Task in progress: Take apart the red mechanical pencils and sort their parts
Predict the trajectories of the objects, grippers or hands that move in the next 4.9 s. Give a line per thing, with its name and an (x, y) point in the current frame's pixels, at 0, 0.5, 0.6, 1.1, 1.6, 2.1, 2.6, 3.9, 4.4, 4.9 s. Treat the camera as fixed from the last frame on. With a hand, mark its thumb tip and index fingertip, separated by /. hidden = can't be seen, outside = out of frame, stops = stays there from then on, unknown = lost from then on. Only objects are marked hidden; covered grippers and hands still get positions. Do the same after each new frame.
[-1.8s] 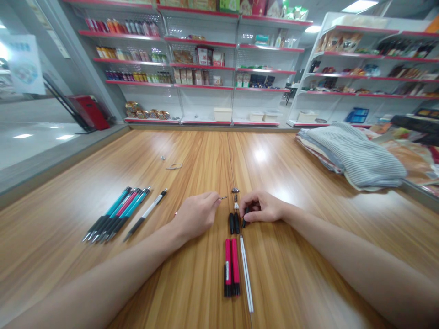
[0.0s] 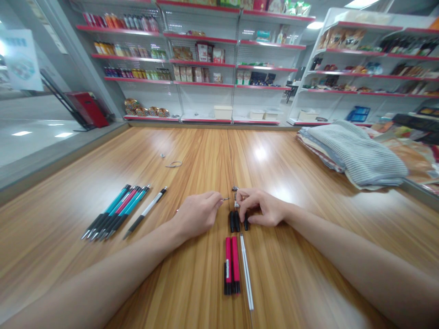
small metal spring: (226, 199) (225, 199) (225, 200) (225, 200) (232, 222) (233, 224) (233, 224) (232, 222) stops
white refill tube: (222, 200) (222, 200) (222, 201) (222, 200) (228, 221) (229, 224) (229, 222) (228, 221) stops
left hand: (220, 203)/(217, 209) (220, 203)/(217, 208) (220, 203)/(217, 208) (221, 203)/(218, 209) (223, 223)/(222, 228) (223, 226)/(224, 229) (223, 225)/(223, 228) stops
right hand: (252, 220)/(245, 222) (252, 221)/(243, 223) (252, 221)/(242, 222) (251, 220)/(246, 219) (249, 221)/(252, 218) (248, 220)/(251, 218) (248, 220)/(250, 218) (253, 251)/(242, 257) (253, 250)/(245, 257) (253, 249)/(246, 256)

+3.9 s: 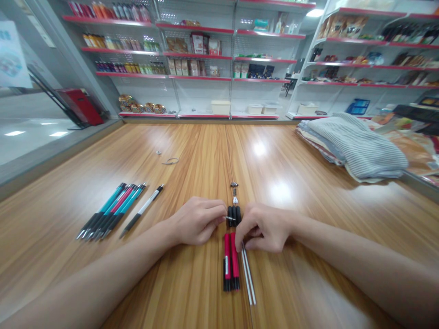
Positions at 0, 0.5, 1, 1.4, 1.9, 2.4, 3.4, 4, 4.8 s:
small metal spring: (230, 218) (230, 217) (230, 216) (230, 216) (231, 210) (241, 193) stops
white refill tube: (226, 218) (227, 216) (226, 215) (226, 215) (228, 210) (225, 197) stops
right hand: (252, 247)/(241, 253) (252, 246)/(244, 253) (253, 244)/(245, 252) (250, 242)/(249, 236) (235, 218)/(237, 212) (244, 194)/(246, 198) (247, 191)/(241, 192) (245, 191)/(240, 192) (247, 191)/(243, 193)

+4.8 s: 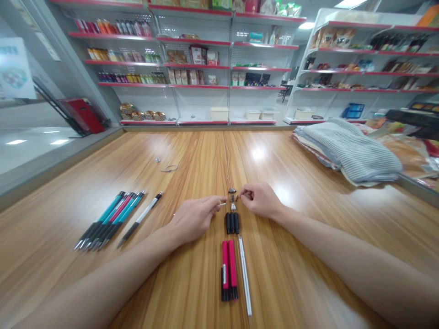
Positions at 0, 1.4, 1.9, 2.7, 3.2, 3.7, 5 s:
white refill tube: (222, 205) (224, 207) (224, 206) (223, 205) (224, 204) (231, 194) (268, 252)
left hand: (215, 208)/(226, 200) (220, 210)/(230, 202) (220, 209)/(231, 202) (220, 209)/(225, 210) (221, 208)/(224, 210) (220, 206)/(217, 213) (218, 206)/(216, 213)
right hand: (245, 197)/(241, 199) (239, 198)/(237, 199) (238, 198)/(237, 198) (236, 204)/(232, 199) (232, 206)/(228, 203) (242, 187)/(243, 190) (257, 227)/(255, 225)

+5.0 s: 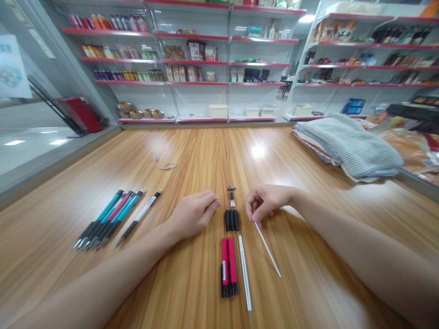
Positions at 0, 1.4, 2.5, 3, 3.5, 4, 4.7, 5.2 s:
white refill tube: (268, 249) (249, 254) (247, 268) (248, 270) (247, 270) (247, 271) (249, 268) (248, 266)
left hand: (217, 203)/(215, 210) (218, 204)/(216, 210) (218, 204)/(216, 209) (218, 204)/(216, 209) (217, 204)/(215, 210) (218, 204)/(216, 210) (217, 204)/(216, 209) (223, 238)/(222, 237)
right hand: (256, 224)/(254, 221) (250, 230)/(246, 225) (252, 244)/(244, 236) (250, 245)/(245, 239) (254, 255)/(239, 246) (249, 252)/(242, 250) (249, 249)/(242, 250) (249, 226)/(246, 224)

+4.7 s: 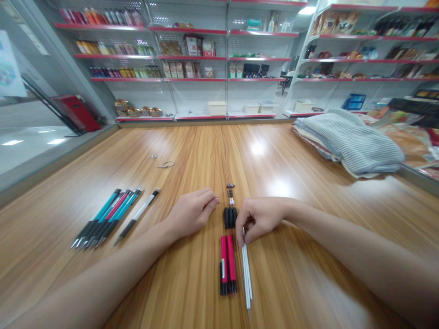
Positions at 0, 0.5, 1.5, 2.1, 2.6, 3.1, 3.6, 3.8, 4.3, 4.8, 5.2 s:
white refill tube: (248, 266) (247, 264) (246, 257) (246, 259) (247, 259) (248, 260) (247, 257) stops
red pencil barrel: hidden (223, 236) (205, 241) (206, 241) (206, 239) (206, 239) (203, 234) (204, 235) (203, 234) (205, 242) (207, 244)
white refill tube: (245, 271) (244, 269) (244, 258) (243, 258) (243, 258) (244, 259) (243, 253) stops
white refill tube: (246, 271) (246, 269) (245, 258) (245, 258) (245, 258) (246, 259) (245, 254) stops
left hand: (216, 202)/(215, 207) (222, 236)/(220, 235) (250, 300)/(231, 304) (250, 300)/(232, 303) (251, 302)/(230, 299) (247, 298)/(231, 302) (252, 306)/(248, 283) (250, 305)/(250, 284) (249, 303)/(238, 290) (253, 296)/(237, 301) (255, 300)/(240, 303)
right hand: (248, 247)/(241, 247) (248, 224)/(245, 222) (247, 228)/(245, 226) (247, 229)/(244, 227) (247, 234)/(245, 226) (246, 234)/(245, 225) (249, 233)/(245, 226) (247, 232)/(244, 226) (247, 231)/(244, 226) (247, 228)/(242, 227) (247, 229)/(241, 227)

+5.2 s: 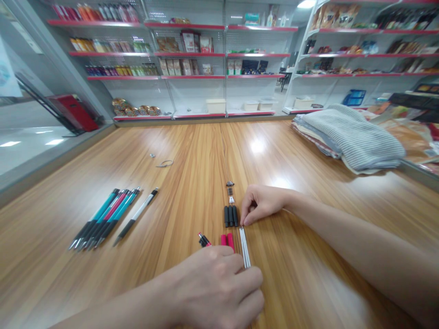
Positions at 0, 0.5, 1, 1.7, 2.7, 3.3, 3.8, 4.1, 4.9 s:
white refill tube: (246, 253) (246, 253) (247, 253) (250, 263) stops
red pencil barrel: (207, 243) (207, 243) (207, 243) hidden (219, 187) (227, 185) (229, 183) (234, 176) (217, 191)
white refill tube: (243, 253) (243, 253) (243, 253) (244, 264) stops
white refill tube: (245, 253) (245, 253) (245, 253) (247, 264) stops
right hand: (247, 227)/(241, 225) (246, 227)/(240, 224) (248, 230)/(240, 226) (243, 220)/(244, 219) (234, 192)/(228, 186) (240, 182)/(236, 178) (242, 181)/(238, 176) (245, 174)/(244, 170) (229, 211)/(226, 199)

